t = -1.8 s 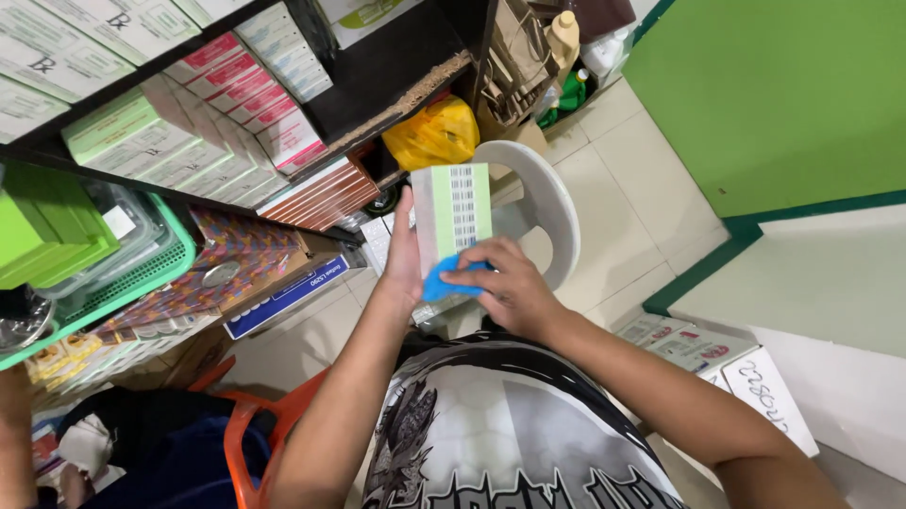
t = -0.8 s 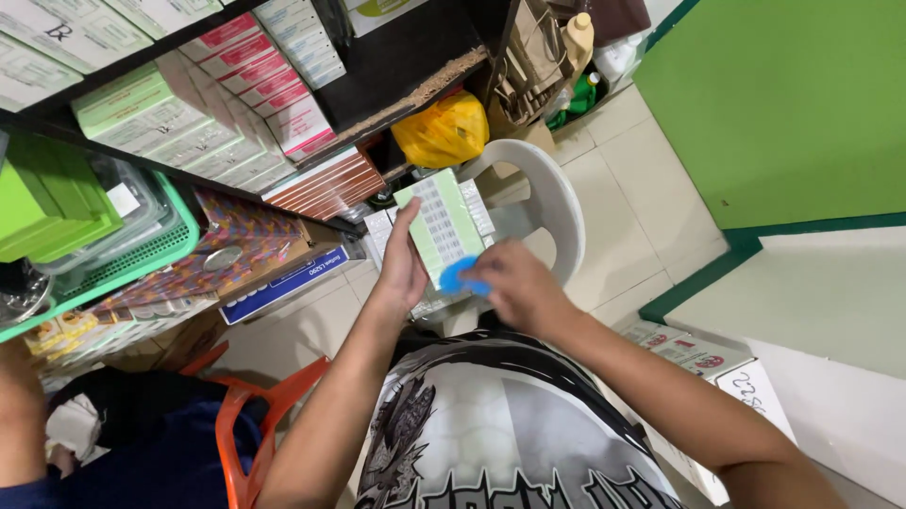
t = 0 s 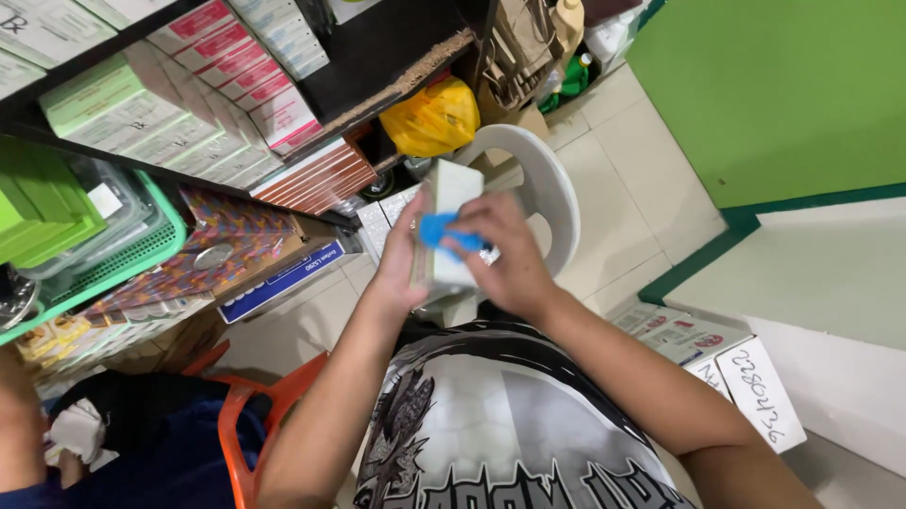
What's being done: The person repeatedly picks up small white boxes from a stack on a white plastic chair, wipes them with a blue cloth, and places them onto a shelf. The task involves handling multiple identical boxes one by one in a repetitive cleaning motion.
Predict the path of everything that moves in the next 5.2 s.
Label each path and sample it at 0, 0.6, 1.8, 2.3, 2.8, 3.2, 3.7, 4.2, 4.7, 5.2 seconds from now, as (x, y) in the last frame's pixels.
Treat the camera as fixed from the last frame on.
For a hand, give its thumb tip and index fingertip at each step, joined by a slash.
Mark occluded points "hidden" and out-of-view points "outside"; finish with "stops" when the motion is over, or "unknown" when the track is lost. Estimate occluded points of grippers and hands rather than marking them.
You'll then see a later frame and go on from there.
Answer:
blue cloth: (444, 232) (443, 212) (541, 243) (567, 153) (556, 47) (539, 2) outside (538, 81) (526, 273) (479, 258)
white and green box pack: (452, 222) (443, 221) (457, 188) (513, 21) outside outside outside outside hidden hidden
left hand: (412, 191)/(452, 209) (401, 199)/(446, 206) (405, 170)/(450, 172) outside outside (507, 10)/outside outside outside (469, 228)/(480, 199) (393, 257)/(378, 241)
right hand: (445, 241)/(445, 228) (460, 221)/(438, 209) (542, 238)/(526, 190) (531, 131)/(594, 14) outside outside outside (535, 24)/outside (515, 249)/(513, 231) (465, 226)/(485, 217)

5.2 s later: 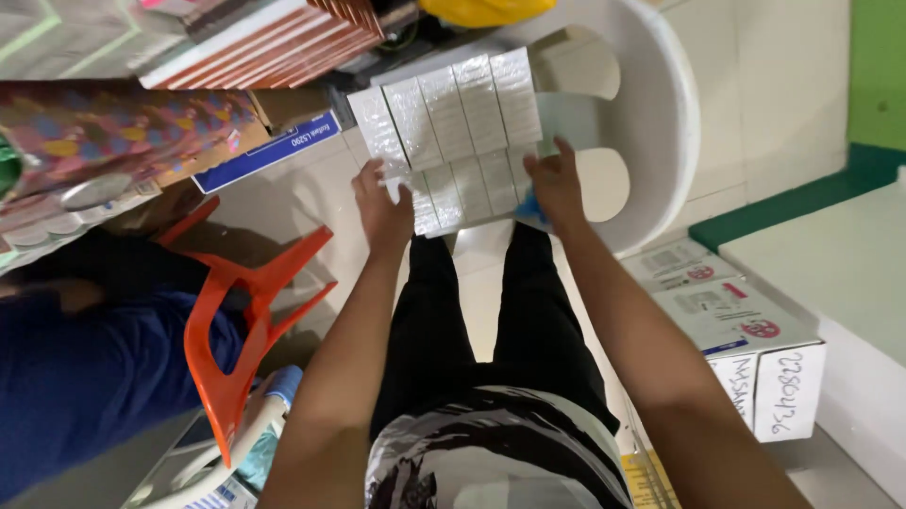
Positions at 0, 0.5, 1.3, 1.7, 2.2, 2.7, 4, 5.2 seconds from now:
blue cloth: (529, 208) (520, 214) (417, 409) (458, 334) (395, 384) (369, 431) (419, 462) (428, 485)
white and green box pack: (524, 170) (531, 128) (478, 157) (500, 167) (487, 135) (470, 119) (486, 137) (457, 119)
left hand: (402, 191)/(382, 161) (443, 194)/(412, 157) (392, 250)/(453, 239) (455, 245)/(504, 238) (382, 253)/(467, 227) (290, 253)/(409, 223) (350, 271)/(435, 183) (314, 236)/(421, 227)
right hand: (522, 156)/(555, 142) (517, 159)/(544, 151) (437, 423)/(426, 393) (503, 381)/(451, 367) (425, 433)/(414, 403) (396, 463)/(376, 453) (413, 496)/(425, 480) (408, 505)/(414, 497)

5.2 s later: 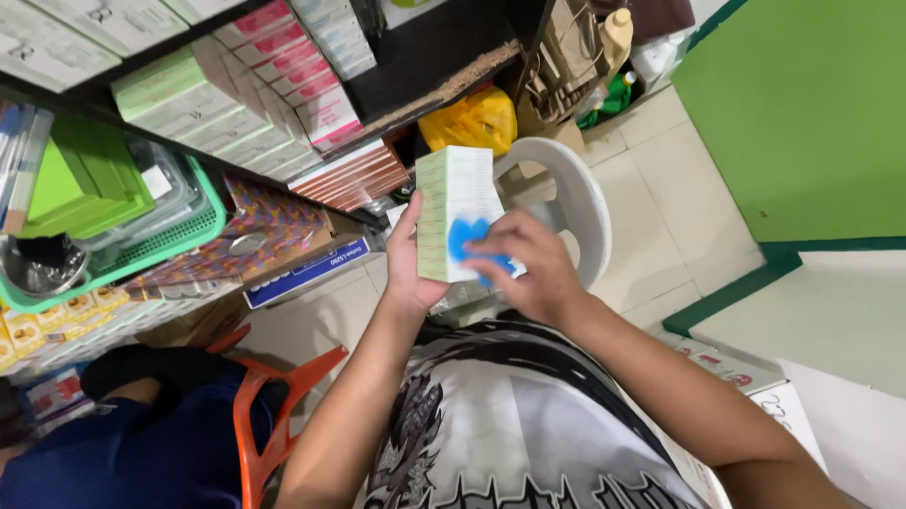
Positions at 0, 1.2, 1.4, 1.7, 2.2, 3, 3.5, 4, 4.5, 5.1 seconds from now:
blue cloth: (471, 243) (457, 243) (482, 226) (454, 271) (488, 238) (494, 207) (458, 211) (515, 174) (437, 232) (504, 234)
white and green box pack: (456, 213) (485, 216) (481, 234) (461, 219) (483, 231) (461, 213) (462, 203) (472, 198) (457, 228) (433, 210)
left hand: (412, 188)/(455, 191) (443, 196)/(469, 188) (456, 211)/(455, 189) (426, 193)/(446, 187) (446, 195)/(484, 217) (430, 201)/(465, 201) (428, 207)/(459, 209) (488, 238)/(458, 209) (483, 257)/(463, 200) (389, 207)/(424, 204)
right hand: (463, 263)/(466, 248) (463, 261)/(473, 262) (482, 247)/(497, 252) (454, 289)/(472, 287) (483, 251)/(484, 244) (488, 215)/(491, 204) (464, 232)/(466, 233) (519, 177)/(520, 167) (444, 245)/(440, 241) (482, 226)/(499, 204)

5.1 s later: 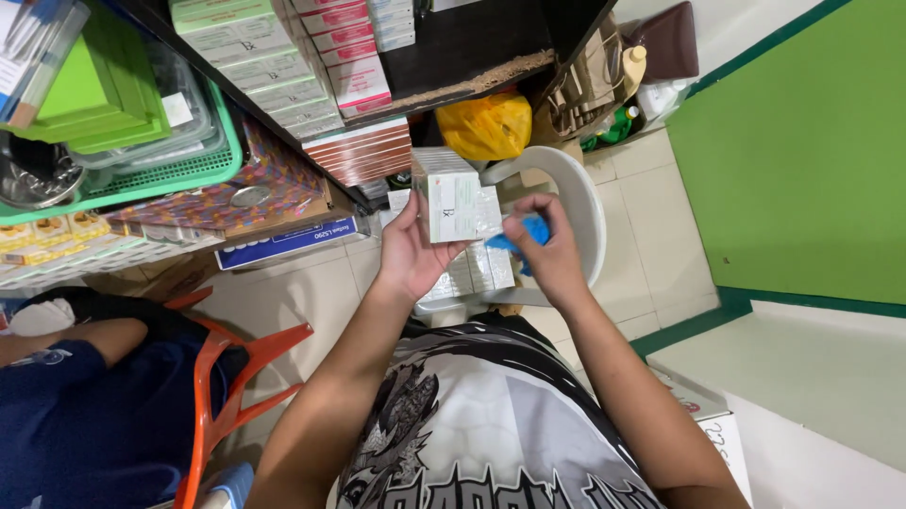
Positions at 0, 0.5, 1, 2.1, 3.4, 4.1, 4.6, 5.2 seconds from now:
blue cloth: (522, 235) (476, 224) outside (493, 295) (536, 229) (467, 252) (469, 258) (528, 211)
white and green box pack: (453, 198) (395, 112) outside hidden hidden hidden hidden hidden
white and green box pack: (404, 219) (404, 219) (404, 219) (404, 219) (506, 237) (503, 214) (504, 205) (512, 230)
left hand: (410, 186)/(445, 190) (305, 118)/(392, 91) (130, 26)/outside (397, 231)/(368, 224) (472, 221)/(484, 199) (465, 193)/(476, 178) (464, 173)/(481, 162) (497, 198)/(482, 186)
right hand: (503, 223)/(522, 204) (413, 237)/(446, 135) outside (492, 277)/(495, 276) (546, 240)/(545, 248) (474, 269)/(471, 266) (481, 274)/(469, 256) (542, 224)/(540, 222)

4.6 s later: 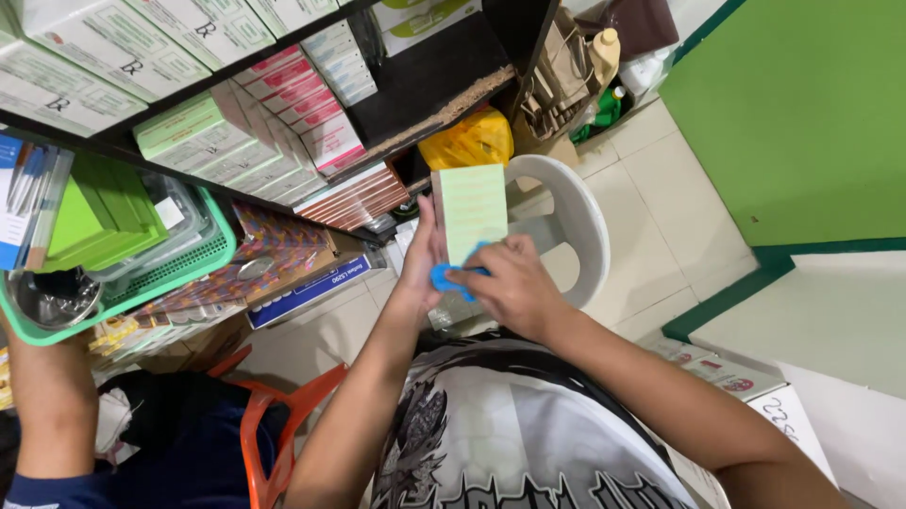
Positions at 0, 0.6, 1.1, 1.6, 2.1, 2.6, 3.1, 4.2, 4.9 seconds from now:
blue cloth: (453, 277) (499, 221) (520, 201) (518, 206) (504, 221) (481, 234) (477, 247) (427, 249) (119, 5)
white and green box pack: (470, 222) (490, 241) (486, 237) (499, 255) (495, 250) (493, 241) (484, 257) (291, 148) outside
left hand: (425, 203)/(444, 187) (468, 216)/(458, 206) (463, 209)/(482, 209) (466, 232)/(489, 227) (455, 226)/(474, 215) (459, 213)/(481, 206) (461, 216)/(455, 218) (203, 165)/(304, 111) (235, 191)/(245, 163)
right hand: (466, 290)/(453, 275) (515, 229)/(513, 228) (513, 205)/(523, 197) (513, 215)/(520, 212) (500, 226)/(515, 215) (496, 243)/(488, 241) (477, 261)/(480, 250) (382, 250)/(374, 187) (26, 24)/outside

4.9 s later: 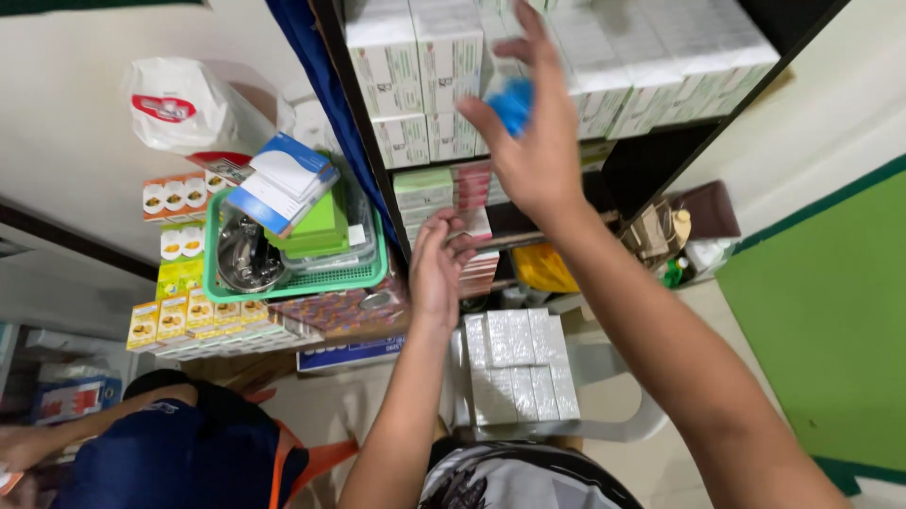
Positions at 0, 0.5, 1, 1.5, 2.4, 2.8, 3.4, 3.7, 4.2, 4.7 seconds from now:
blue cloth: (511, 105) (602, 359) (596, 405) (584, 366) (596, 352) (576, 382) (614, 331) (579, 382) (600, 364) (593, 363)
white and green box pack: (483, 397) (483, 397) (483, 397) (515, 365) (559, 347) (554, 349) (573, 369) (551, 354) (547, 348) (554, 355)
left hand: (442, 228)/(451, 211) (499, 337)/(501, 330) (493, 323)/(474, 319) (513, 359)/(495, 350) (541, 336)/(533, 320) (526, 332)/(530, 317) (565, 358)/(555, 332) (540, 337)/(531, 320) (538, 333)/(538, 323) (540, 330)/(555, 335)
right hand: (455, 100)/(523, 8) (604, 364)/(607, 336) (594, 403)/(600, 394) (586, 370)/(592, 356) (609, 371)/(596, 353) (597, 393)/(575, 390) (608, 335)/(602, 328) (588, 398)/(580, 393) (606, 370)/(600, 367) (607, 373)/(594, 368)

